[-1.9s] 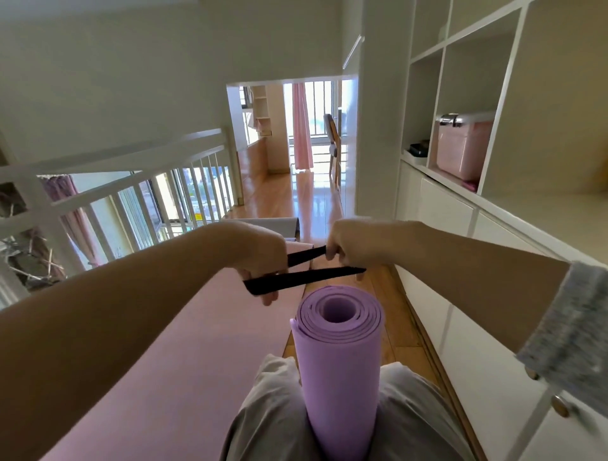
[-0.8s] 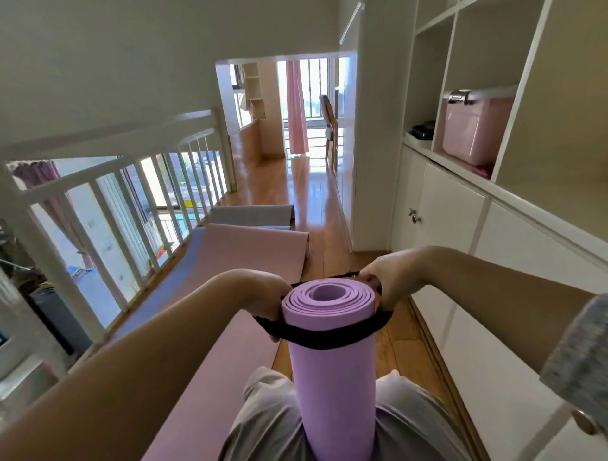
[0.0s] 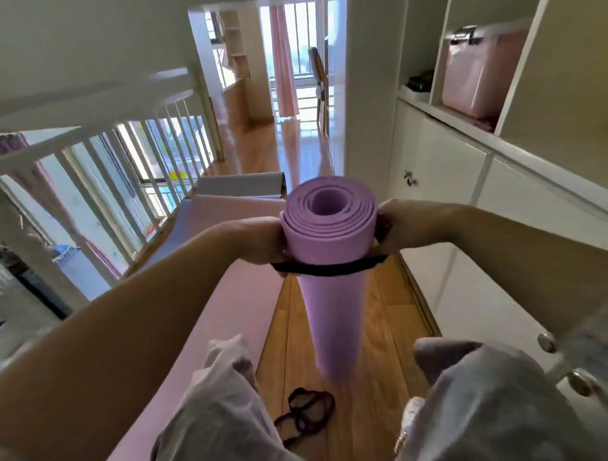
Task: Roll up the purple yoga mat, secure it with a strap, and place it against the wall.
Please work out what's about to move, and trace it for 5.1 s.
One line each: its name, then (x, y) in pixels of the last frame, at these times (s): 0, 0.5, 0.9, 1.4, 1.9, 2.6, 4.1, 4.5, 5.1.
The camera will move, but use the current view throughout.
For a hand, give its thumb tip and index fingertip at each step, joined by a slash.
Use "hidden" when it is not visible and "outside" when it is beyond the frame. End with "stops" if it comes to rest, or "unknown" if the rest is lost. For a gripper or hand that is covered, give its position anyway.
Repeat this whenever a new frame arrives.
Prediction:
purple yoga mat: (332, 280) (322, 248) (316, 250) (308, 245) (308, 243) (309, 245) (309, 257) (315, 280) (342, 154)
black elastic strap: (329, 269) (320, 252) (315, 289) (309, 299) (307, 303) (319, 300) (313, 299) (317, 316) (345, 196)
left hand: (296, 264)/(304, 259) (298, 236)/(297, 228) (295, 272)/(294, 262) (295, 280)/(291, 270) (292, 286)/(293, 266) (308, 284)/(305, 290) (280, 208)/(282, 221) (319, 230)/(315, 230) (339, 151)/(332, 141)
right hand: (363, 255)/(362, 240) (339, 234)/(340, 218) (334, 267)/(332, 248) (326, 276)/(331, 255) (325, 276)/(326, 252) (328, 269)/(326, 274) (310, 241)/(303, 207) (316, 265)/(311, 231) (342, 175)/(340, 151)

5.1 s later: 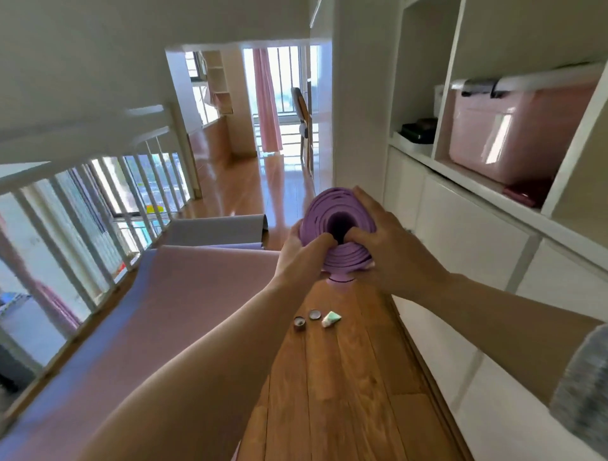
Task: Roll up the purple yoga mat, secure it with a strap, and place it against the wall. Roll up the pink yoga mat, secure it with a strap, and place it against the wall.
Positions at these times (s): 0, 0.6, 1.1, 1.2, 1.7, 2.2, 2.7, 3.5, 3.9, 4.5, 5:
purple yoga mat: (339, 240) (342, 228) (356, 216) (360, 213) (369, 209) (369, 208) (370, 207) (369, 212) stops
black elastic strap: (340, 280) (344, 256) (357, 236) (361, 232) (368, 220) stops
left hand: (335, 238)/(324, 219) (336, 211)/(329, 208) (345, 182)/(336, 180) (347, 185)/(340, 180) (342, 181)/(341, 176) (346, 181)/(346, 176) (345, 181)/(346, 177) (337, 186)/(338, 181) (284, 233)/(283, 229) (216, 388)/(219, 379) outside
right hand: (340, 270)/(336, 236) (341, 230)/(337, 211) (353, 196)/(354, 172) (357, 188)/(358, 162) (367, 169)/(366, 150) (371, 169)/(364, 149) (373, 168)/(366, 149) (362, 182)/(355, 167) (314, 259)/(312, 252) (269, 391)/(267, 379) outside

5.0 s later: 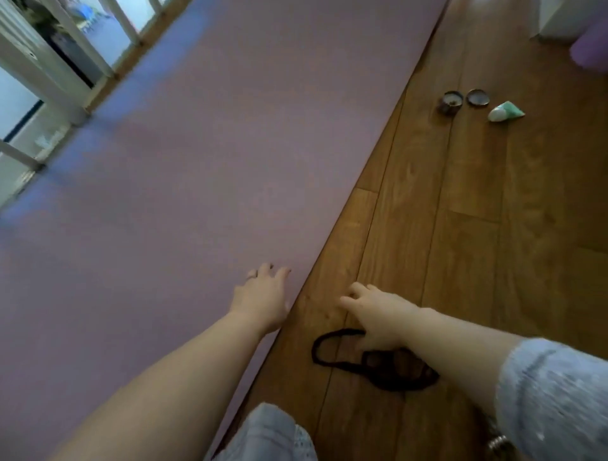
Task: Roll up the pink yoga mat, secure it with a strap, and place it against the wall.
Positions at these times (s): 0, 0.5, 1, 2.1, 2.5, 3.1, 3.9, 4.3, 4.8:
pink yoga mat: (190, 190) (190, 190) (221, 198) outside hidden hidden hidden hidden hidden
bunch of black straps: (378, 364) (375, 369) (401, 303) (529, 314) stops
left hand: (289, 297)/(286, 261) (282, 309)/(298, 267) (287, 297)/(304, 269) unknown
right hand: (355, 342)/(334, 295) (369, 371)/(333, 333) (411, 295)/(394, 283) unknown

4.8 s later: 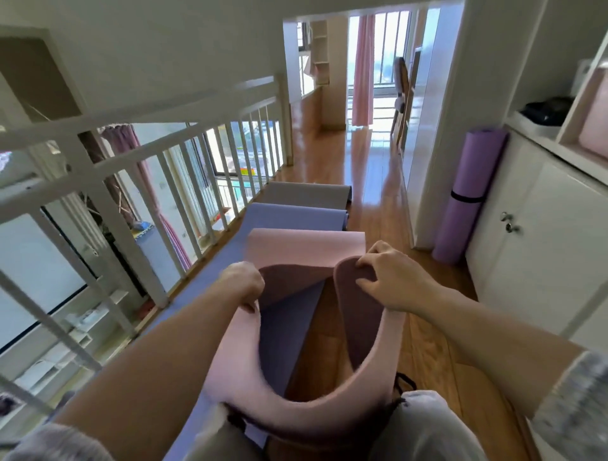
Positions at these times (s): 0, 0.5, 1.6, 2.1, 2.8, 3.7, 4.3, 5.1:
pink yoga mat: (313, 413) (265, 280) (275, 399) (275, 404) (228, 409) (211, 411) (152, 295) (149, 320)
left hand: (250, 289)/(249, 299) (136, 217)/(149, 211) (199, 277)/(201, 281) (161, 249)/(162, 279) (193, 243)/(198, 200) (156, 245)/(147, 236) (278, 261)/(252, 269) (184, 192)/(192, 205)
right hand: (354, 277)/(353, 257) (362, 171)/(372, 135) (302, 311)/(301, 298) (297, 288)/(292, 272) (225, 237)/(212, 229) (323, 237)/(324, 230) (268, 187)/(264, 159) (257, 348)/(248, 260)

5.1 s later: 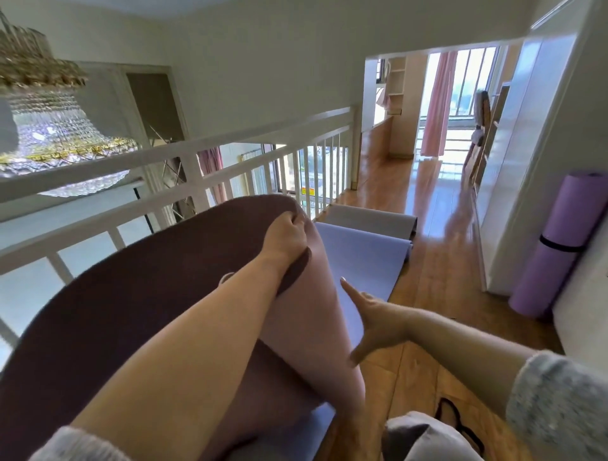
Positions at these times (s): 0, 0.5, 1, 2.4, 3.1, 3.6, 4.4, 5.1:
pink yoga mat: (257, 314) (271, 303) (258, 311) (303, 234) (296, 294) (326, 291) (302, 353) (273, 378)
left hand: (299, 211)/(299, 222) (268, 201)/(275, 210) (284, 246)/(267, 207) (245, 164)/(261, 148) (221, 253)/(233, 238) (279, 261)/(285, 243) (289, 356)/(287, 347) (259, 415)/(275, 365)
right hand: (342, 359)/(337, 277) (273, 302)/(291, 254) (318, 256)/(310, 246) (497, 121)/(480, 84) (366, 250)/(362, 223) (353, 252)/(353, 228) (308, 400)/(297, 352) outside

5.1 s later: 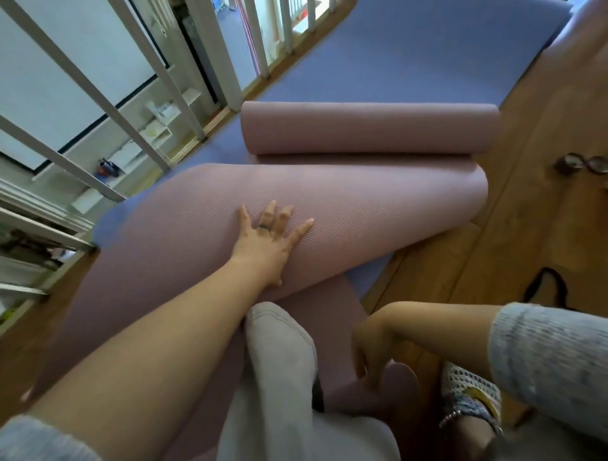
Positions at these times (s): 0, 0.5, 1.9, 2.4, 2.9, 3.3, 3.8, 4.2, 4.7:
pink yoga mat: (304, 228) (293, 231) hidden hidden hidden hidden hidden outside outside
left hand: (281, 276)/(309, 210) (298, 233)/(291, 213) unknown
right hand: (367, 385)/(359, 373) (349, 227)/(344, 222) unknown

